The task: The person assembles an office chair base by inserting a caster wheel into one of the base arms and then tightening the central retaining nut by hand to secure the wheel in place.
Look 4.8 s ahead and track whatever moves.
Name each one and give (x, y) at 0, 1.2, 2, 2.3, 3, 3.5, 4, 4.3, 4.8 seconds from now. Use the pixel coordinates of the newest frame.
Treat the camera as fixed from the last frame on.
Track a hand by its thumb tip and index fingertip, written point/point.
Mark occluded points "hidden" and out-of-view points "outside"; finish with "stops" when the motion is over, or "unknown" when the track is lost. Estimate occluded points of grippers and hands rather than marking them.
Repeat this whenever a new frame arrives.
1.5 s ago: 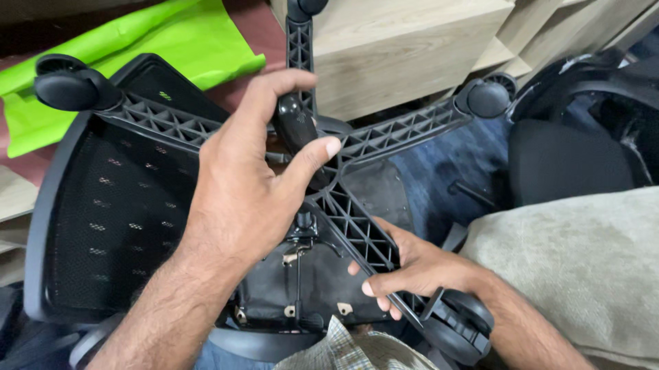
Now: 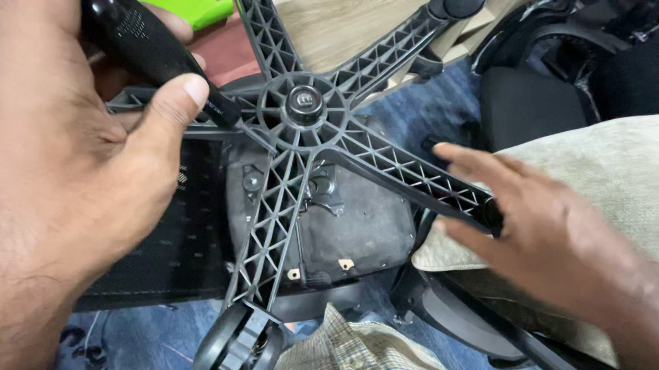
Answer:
black-handled screwdriver: (175, 72) (237, 49) (236, 67) (213, 51) (219, 70) (221, 58) (230, 71) (232, 77) (239, 72)
black five-arm chair base with casters: (303, 111) (279, 104) (254, 102) stops
left hand: (198, 87)/outside (248, 56)/outside (246, 41)/(224, 22) (238, 48)/(199, 3) (201, 77)/(216, 22) (229, 67)/(205, 8) (249, 98)/(204, 40) (255, 105)/(213, 55) (265, 101)/(251, 60)
right hand: (444, 227)/(446, 152) outside/(119, 303) (381, 239)/(325, 197) (339, 199)/(315, 144) (227, 135)/(242, 122) (241, 130)/(245, 103) (248, 141)/(248, 129) (248, 136)/(244, 119) (248, 125)/(254, 118)

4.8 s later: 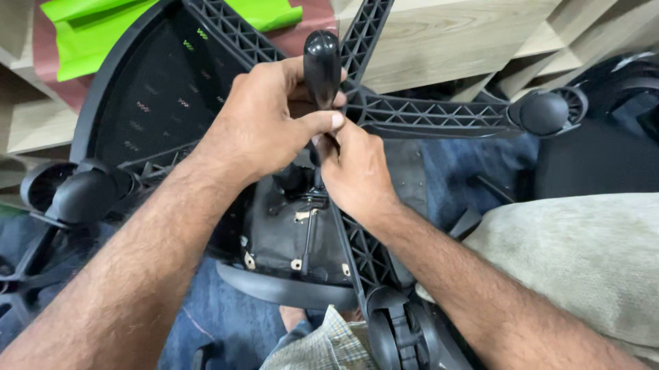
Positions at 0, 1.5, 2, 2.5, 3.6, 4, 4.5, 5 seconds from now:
black-handled screwdriver: (323, 87) (333, 39) (332, 47) (330, 66) (337, 64) (333, 61) (334, 61) (322, 93)
left hand: (343, 117)/(337, 80) (339, 49)/(321, 30) (331, 65)/(315, 41) (340, 88)/(321, 52) (331, 94)/(317, 29) (320, 81)/(328, 25) (338, 77)/(345, 15) (341, 46)/(325, 39)
right hand: (317, 133)/(323, 128) (321, 110)/(320, 103) (321, 116)/(320, 113) (320, 127)/(325, 126) (316, 124)/(332, 123) (318, 130)/(341, 96) (312, 124)/(328, 92) (314, 153)/(345, 98)

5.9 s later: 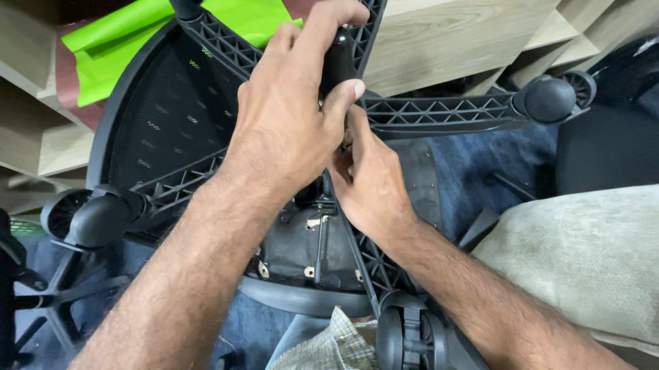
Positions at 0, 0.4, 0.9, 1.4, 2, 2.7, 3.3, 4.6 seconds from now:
black-handled screwdriver: (339, 74) (340, 79) (341, 80) (332, 85) (322, 72) (334, 93) (321, 82) (342, 87)
left hand: (358, 86)/(361, 10) (353, 94)/(354, 39) (364, 96)/(361, 45) (383, 91)/(355, 69) (360, 66)/(344, 30) (395, 113)/(360, 26) (366, 93)/(341, 50) (355, 116)/(356, 58)
right hand: (332, 158)/(342, 109) (338, 155)/(335, 115) (334, 149)/(335, 116) (328, 151)/(335, 113) (323, 146)/(332, 119) (330, 151)/(337, 145) (326, 147)/(339, 125) (334, 148)/(345, 117)

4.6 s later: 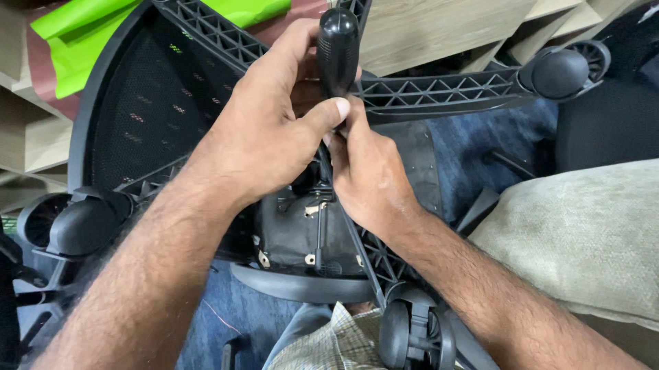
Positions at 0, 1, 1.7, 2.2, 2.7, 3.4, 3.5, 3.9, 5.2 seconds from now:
black-handled screwdriver: (338, 72) (326, 87) (326, 72) (318, 57) (321, 42) (354, 61) (346, 67) (350, 73) (335, 61)
left hand: (353, 105)/(352, 40) (348, 137)/(319, 104) (336, 76)/(304, 63) (330, 69)/(313, 31) (320, 39)/outside (386, 80)/(340, 27) (389, 91)/(340, 50) (369, 88)/(365, 31) (344, 112)/(365, 69)
right hand: (332, 138)/(342, 104) (319, 143)/(324, 125) (311, 134)/(312, 118) (322, 129)/(319, 112) (322, 131)/(331, 80) (326, 141)/(351, 104) (327, 132)/(336, 112) (336, 137)/(347, 108) (279, 65)/(307, 14)

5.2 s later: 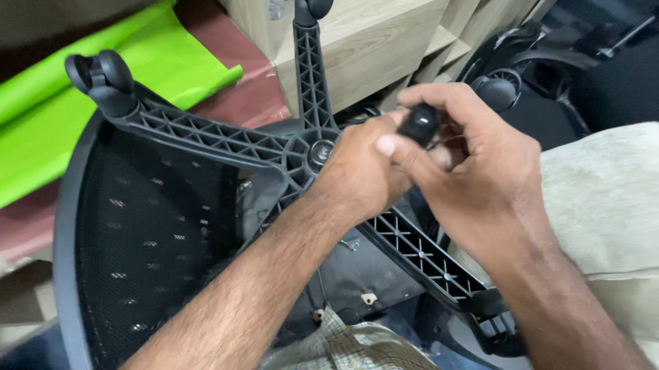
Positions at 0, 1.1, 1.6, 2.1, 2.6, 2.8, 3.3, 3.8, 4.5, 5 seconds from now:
black-handled screwdriver: (417, 128) (395, 119) (391, 123) (393, 108) (396, 105) (388, 127) (389, 134) (404, 131) (381, 140) (396, 137)
left hand: (418, 166)/(420, 128) (395, 156)/(368, 151) (389, 167)/(364, 152) (396, 158)/(383, 139) (401, 166)/(387, 138) (390, 180)/(373, 153) (395, 183)/(383, 166) (399, 184)/(392, 153) (385, 190)/(365, 172) (385, 187)/(370, 172)
right hand: (388, 144)/(408, 100) (399, 135)/(389, 78) (394, 148)/(392, 81) (387, 129)/(386, 50) (382, 126)/(384, 44) (382, 150)/(371, 85) (385, 154)/(367, 99) (398, 144)/(378, 91) (392, 158)/(369, 106) (389, 147)/(372, 97)

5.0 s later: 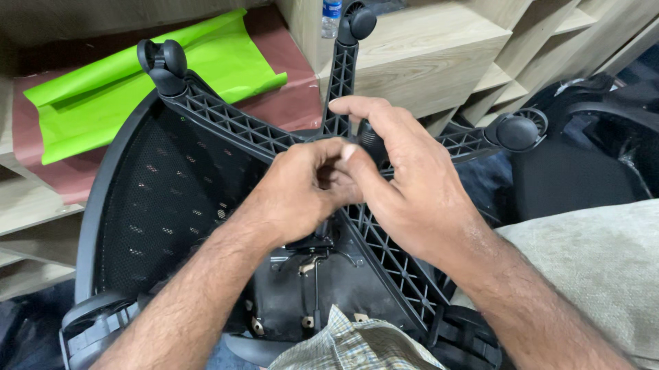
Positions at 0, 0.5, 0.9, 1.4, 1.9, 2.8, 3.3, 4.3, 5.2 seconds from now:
black-handled screwdriver: (371, 147) (367, 153) (364, 149) (366, 148) (396, 103) (382, 138) (387, 123) (379, 131) (380, 142)
left hand: (360, 196)/(352, 180) (369, 206)/(370, 186) (365, 199)/(369, 170) (367, 200)/(377, 175) (386, 159)/(388, 132) (375, 185)/(377, 156) (380, 174)/(381, 134) (371, 178)/(359, 165) (373, 187)/(378, 162)
right hand: (350, 151)/(340, 101) (361, 166)/(337, 109) (348, 160)/(334, 100) (346, 164)/(332, 100) (370, 121)/(381, 37) (364, 158)/(358, 89) (365, 142)/(363, 70) (357, 146)/(362, 85) (364, 156)/(359, 95)

